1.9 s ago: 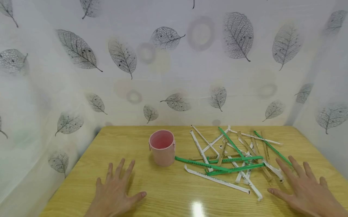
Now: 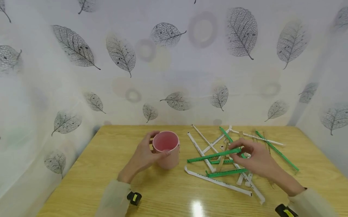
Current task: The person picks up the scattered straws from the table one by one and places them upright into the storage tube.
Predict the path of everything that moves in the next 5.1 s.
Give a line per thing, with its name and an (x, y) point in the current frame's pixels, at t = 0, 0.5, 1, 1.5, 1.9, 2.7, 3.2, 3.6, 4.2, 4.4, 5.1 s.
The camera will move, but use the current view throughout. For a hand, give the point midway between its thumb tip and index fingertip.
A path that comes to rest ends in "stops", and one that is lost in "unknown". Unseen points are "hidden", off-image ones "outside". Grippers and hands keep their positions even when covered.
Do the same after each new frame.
green wrapped straw: (214, 156) (212, 137) (201, 125) (183, 118) (179, 128) (179, 136) (163, 136) stops
white wrapped straw: (201, 152) (201, 152) (201, 152) (201, 152) (201, 152) (201, 152) (201, 152) (201, 152) (200, 150) (200, 150) (201, 135)
right hand: (230, 153) (219, 127) (205, 103) (185, 97) (177, 110) (178, 124) (197, 140) (211, 167) (208, 170) (206, 170) (200, 131)

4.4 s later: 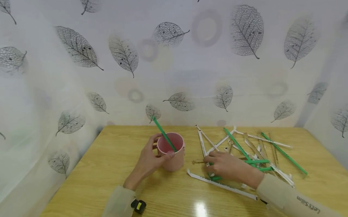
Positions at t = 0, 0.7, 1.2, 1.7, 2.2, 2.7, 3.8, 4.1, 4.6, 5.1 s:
white wrapped straw: (204, 151) (204, 137) (201, 128) (189, 119) (181, 120) (179, 131) (167, 135) stops
green wrapped straw: (217, 178) (217, 178) (217, 178) (217, 178) (217, 178) (217, 178) (217, 178) (217, 178) (217, 178) (212, 173)
right hand: (209, 172) (203, 133) (204, 109) (192, 97) (182, 100) (178, 116) (198, 143) (210, 170) (209, 177) (206, 174)

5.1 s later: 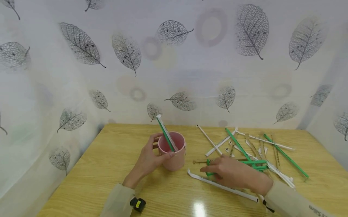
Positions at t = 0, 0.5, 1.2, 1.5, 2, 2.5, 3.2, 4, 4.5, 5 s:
green wrapped straw: (213, 174) (222, 153) (233, 149) (217, 134) (192, 115) (179, 120) (178, 134) (171, 132) stops
right hand: (207, 174) (209, 150) (213, 128) (210, 114) (193, 92) (179, 101) (176, 121) (215, 122) (230, 131) (231, 131)

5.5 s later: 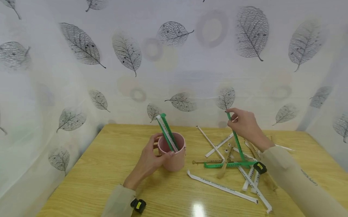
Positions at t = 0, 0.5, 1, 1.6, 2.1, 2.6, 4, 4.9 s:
green wrapped straw: (236, 137) (219, 119) (196, 110) (182, 119) (178, 129) (179, 134) (171, 132) (171, 132)
white wrapped straw: (222, 187) (222, 187) (222, 187) (222, 187) (222, 187) (222, 187) (222, 188) (223, 178)
right hand: (228, 116) (217, 97) (199, 91) (182, 103) (176, 116) (176, 123) (191, 178) (194, 165)

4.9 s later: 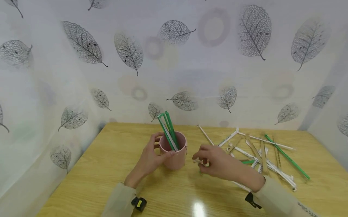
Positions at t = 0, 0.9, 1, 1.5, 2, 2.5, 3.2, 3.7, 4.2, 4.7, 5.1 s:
white wrapped straw: (224, 177) (214, 149) (210, 141) (194, 114) (184, 122) (181, 129) (182, 130) (173, 128) stops
brown wrapped straw: (233, 149) (233, 149) (233, 149) (233, 149) (233, 149) (233, 149) (233, 149) (233, 149) (233, 149) (227, 148) (222, 142)
right hand: (195, 164) (205, 124) (204, 115) (198, 91) (185, 101) (180, 115) (183, 118) (208, 149) (220, 165) (219, 166) (215, 154)

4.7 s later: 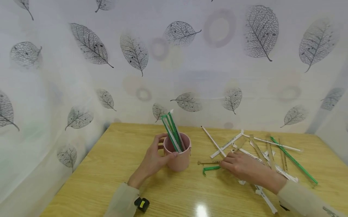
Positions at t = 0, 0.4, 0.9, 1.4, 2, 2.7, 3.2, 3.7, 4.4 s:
brown wrapped straw: (235, 150) (230, 145) (223, 137) (216, 129) (193, 117) (187, 128) (186, 134) (186, 132) (180, 129)
right hand: (223, 168) (220, 156) (220, 135) (215, 112) (195, 98) (186, 114) (184, 123) (188, 123) (222, 143)

